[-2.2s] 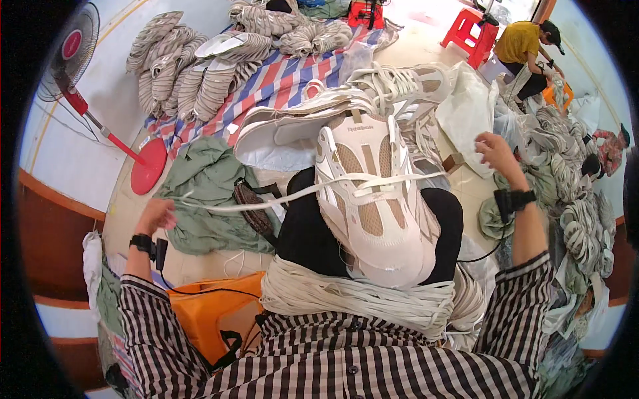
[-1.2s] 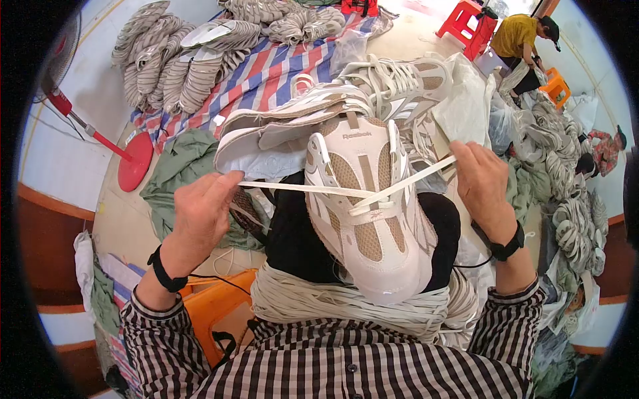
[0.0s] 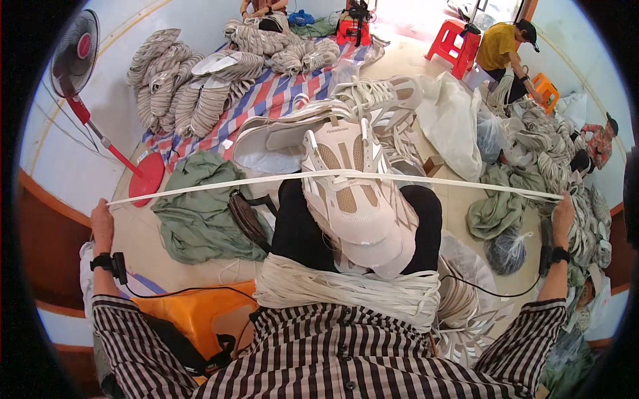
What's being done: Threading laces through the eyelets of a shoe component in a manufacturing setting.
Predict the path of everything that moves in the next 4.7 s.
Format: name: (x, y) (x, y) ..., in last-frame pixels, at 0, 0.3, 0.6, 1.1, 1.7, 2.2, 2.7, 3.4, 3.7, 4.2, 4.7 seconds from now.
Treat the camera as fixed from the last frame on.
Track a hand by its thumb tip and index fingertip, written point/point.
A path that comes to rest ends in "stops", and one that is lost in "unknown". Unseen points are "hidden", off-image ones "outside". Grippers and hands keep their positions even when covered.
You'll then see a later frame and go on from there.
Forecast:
white flat shoelace: (346, 175) (349, 179) (336, 185) (357, 186) (343, 176) (346, 181) (345, 184) (345, 183) (345, 181) (350, 192) (351, 192)
left hand: (103, 204)/(104, 206) (80, 222)/(80, 225) (69, 242)/(70, 244) (58, 238)/(59, 237) (251, 191)/(254, 183) (313, 183)/(314, 179) (314, 188)/(315, 183) (307, 184)/(317, 170) (317, 168)/(328, 153) (318, 206)/(318, 191) (323, 198)/(321, 186)
right hand: (561, 201)/(561, 192) (578, 240)/(583, 232) (593, 257)/(598, 251) (574, 220)/(576, 213) (381, 165)/(384, 163) (384, 170)/(385, 166) (383, 169)/(380, 167) (391, 170)/(384, 161) (375, 155)/(367, 143) (386, 181)/(377, 171) (383, 179)/(378, 173)

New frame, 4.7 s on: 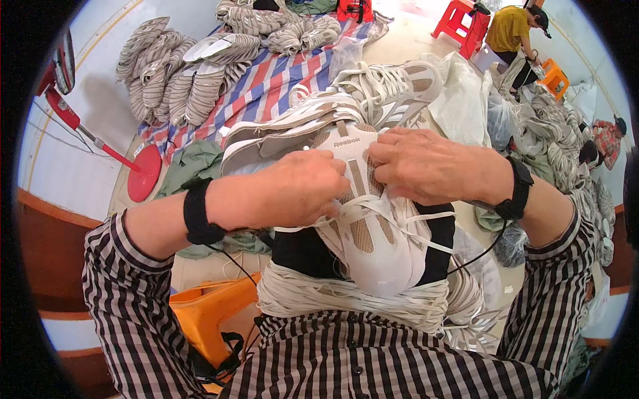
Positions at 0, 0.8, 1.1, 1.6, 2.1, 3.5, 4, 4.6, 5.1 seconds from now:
white flat shoelace: (362, 205) (356, 202) (367, 248) (348, 339) (357, 190) (358, 176) (362, 180) (369, 183) (359, 182)
beige and white Reebok shoe upper: (363, 213) (364, 224) (362, 205) (362, 205) (362, 205) (362, 205) (362, 205) (367, 204) (362, 201)
left hand: (332, 211)/(329, 198) (358, 177)/(353, 182) (397, 338)/(415, 331) outside (510, 14)/outside (216, 187)/(211, 192) (262, 207)/(265, 201) (327, 184)/(327, 182) (261, 182)/(257, 186)
right hand: (398, 191)/(393, 183) (366, 156)/(368, 159) (226, 229)/(221, 209) (186, 245)/(184, 216) (412, 228)/(409, 216) (414, 173)/(417, 174) (416, 142)/(408, 148) (422, 176)/(420, 192) (408, 161)/(400, 175)

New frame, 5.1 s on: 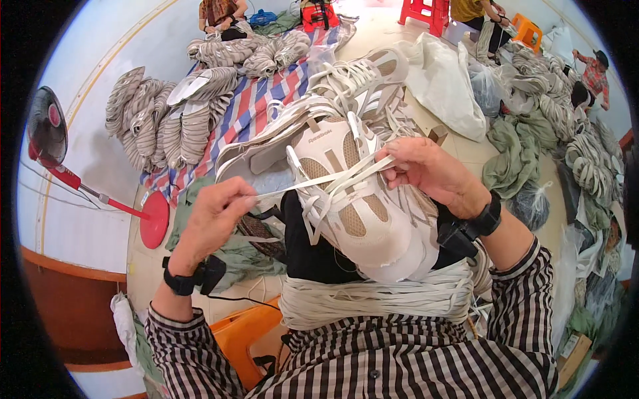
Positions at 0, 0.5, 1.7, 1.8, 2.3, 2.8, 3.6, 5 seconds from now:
left hand: (251, 200)/(249, 205) (192, 219)/(188, 226) (301, 181)/(299, 175) (302, 183)/(301, 176) (325, 188)/(316, 182) (329, 186)/(321, 178) (319, 190)/(325, 183) (304, 182)/(298, 182)
right hand: (390, 145)/(385, 161) (371, 169)/(372, 172) (361, 160)/(362, 156) (368, 150)/(365, 143) (369, 183)/(367, 175) (362, 168)/(378, 166) (376, 182)/(375, 180) (381, 182)/(369, 168)

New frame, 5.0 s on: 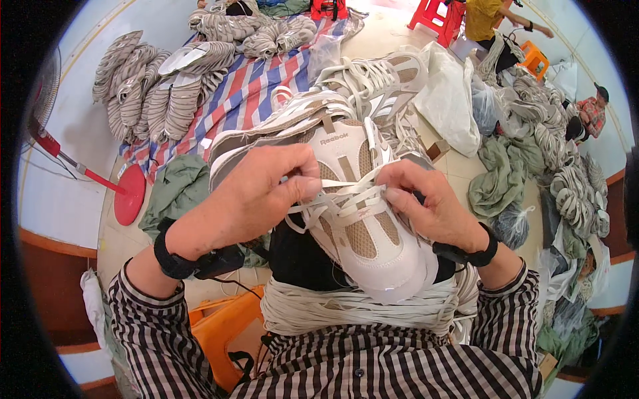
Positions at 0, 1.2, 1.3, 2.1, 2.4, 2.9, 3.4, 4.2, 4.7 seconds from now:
left hand: (316, 187)/(307, 186) (288, 195)/(294, 202) (288, 193)/(296, 198) (309, 190)/(318, 178) (313, 205)/(321, 184) (322, 189)/(334, 180) (315, 209)/(329, 182) (324, 187)/(323, 179) (309, 184)/(314, 176)
right hand: (391, 195)/(382, 179) (378, 168)/(375, 163) (380, 165)/(377, 160) (467, 118)/(463, 115) (405, 168)/(401, 158) (396, 176)/(398, 169) (407, 163)/(395, 144) (450, 126)/(448, 124) (453, 96)/(449, 93)

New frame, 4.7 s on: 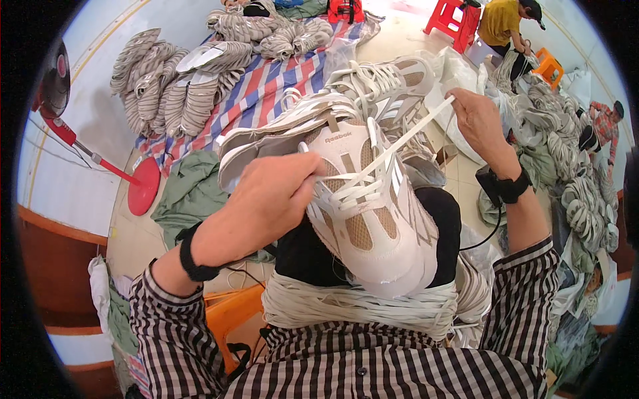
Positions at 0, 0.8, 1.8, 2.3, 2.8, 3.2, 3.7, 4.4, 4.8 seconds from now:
white flat shoelace: (358, 181) (356, 190) (347, 174) (358, 178) (349, 167) (350, 177) (355, 186) (356, 191) (355, 192)
beige and white Reebok shoe upper: (360, 204) (359, 208) (348, 182) (355, 185) (353, 191) (355, 196) (359, 201) (365, 207) (364, 208)
left hand: (310, 180)/(315, 173) (237, 235)/(248, 210) (116, 229)/(116, 227) (96, 251)/(96, 249) (98, 263)/(99, 265) (102, 255)/(103, 251) (249, 218)/(254, 211) (318, 197)/(316, 191) (314, 192)/(322, 183)
right hand: (458, 100)/(454, 98) (489, 137)/(491, 144) (565, 188)/(564, 185) (584, 221)/(585, 217) (477, 174)/(469, 158) (397, 161)/(384, 150) (398, 169)/(383, 153) (390, 164)/(396, 164) (387, 164)/(394, 162)

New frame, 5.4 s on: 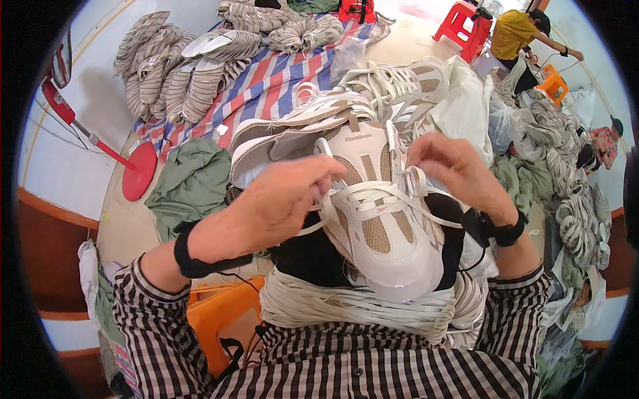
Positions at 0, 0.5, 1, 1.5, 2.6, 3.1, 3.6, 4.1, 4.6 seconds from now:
white flat shoelace: (372, 194) (373, 200) (374, 204) (371, 205) (405, 333) (380, 191) (381, 174) (390, 176) (388, 181)
beige and white Reebok shoe upper: (374, 207) (375, 215) (374, 218) (371, 220) (407, 283) (407, 283) (404, 234) (405, 233) (404, 239)
left hand: (317, 190)/(337, 175) (329, 203)/(335, 187) (334, 212)/(339, 193) (341, 189)/(327, 188) outside (531, 19)/(525, 7) (349, 178)/(345, 167) (348, 157)/(348, 149) (332, 164)/(340, 158)
right hand: (419, 166)/(416, 161) (406, 178)/(401, 167) (418, 187)/(407, 174) (396, 181)/(397, 175) (215, 191)/(222, 175) (423, 217)/(420, 194) (474, 168)/(468, 165) (503, 133)/(483, 129) (498, 161)/(487, 172)

